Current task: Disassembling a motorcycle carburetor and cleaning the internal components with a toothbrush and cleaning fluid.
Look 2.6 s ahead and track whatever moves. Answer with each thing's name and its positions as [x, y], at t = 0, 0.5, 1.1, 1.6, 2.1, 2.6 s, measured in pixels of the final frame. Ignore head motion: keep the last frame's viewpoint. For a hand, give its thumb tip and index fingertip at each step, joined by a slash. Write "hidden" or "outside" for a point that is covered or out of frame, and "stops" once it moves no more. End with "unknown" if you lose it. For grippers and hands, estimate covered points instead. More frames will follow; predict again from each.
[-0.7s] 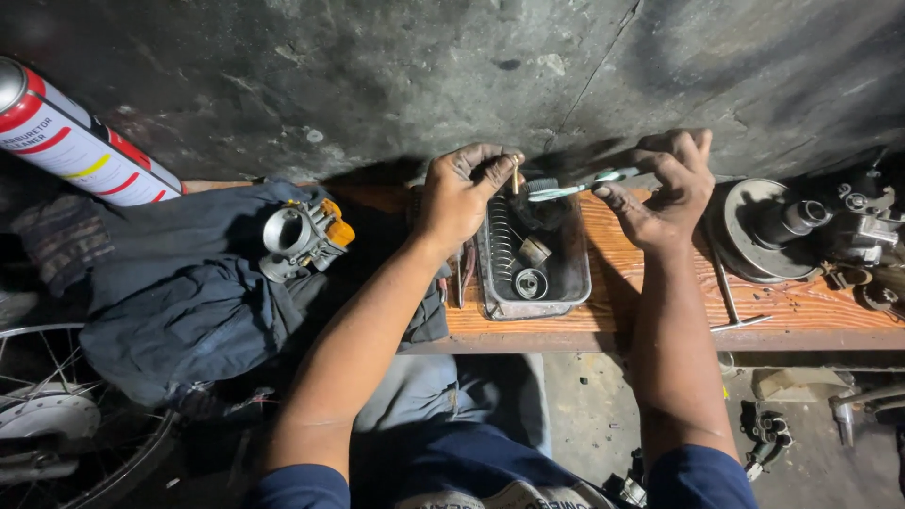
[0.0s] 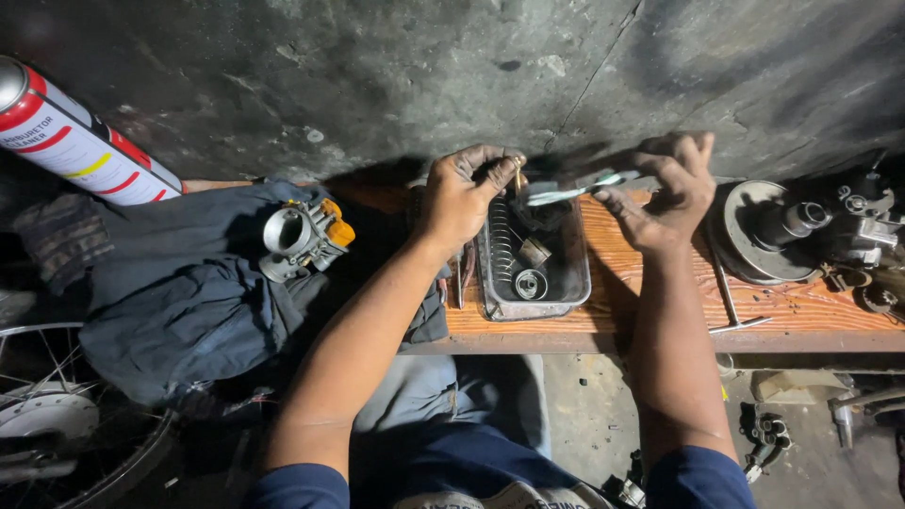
small brass carburetor jet: [518, 177] [516, 178] [528, 188] [531, 194] [532, 175] [530, 178]
white and green toothbrush: [580, 187] [589, 180] [595, 180] [595, 182] [611, 166] [598, 173]
left hand: [521, 160]/[524, 158] [517, 157]/[519, 155] [527, 172]/[532, 164] [535, 182]/[543, 176] [533, 179]/[537, 165] [538, 187]/[534, 173]
right hand: [596, 197]/[621, 170] [599, 183]/[629, 162] [608, 183]/[638, 163] [608, 183]/[641, 164] [628, 167]/[661, 153] [615, 174]/[643, 162]

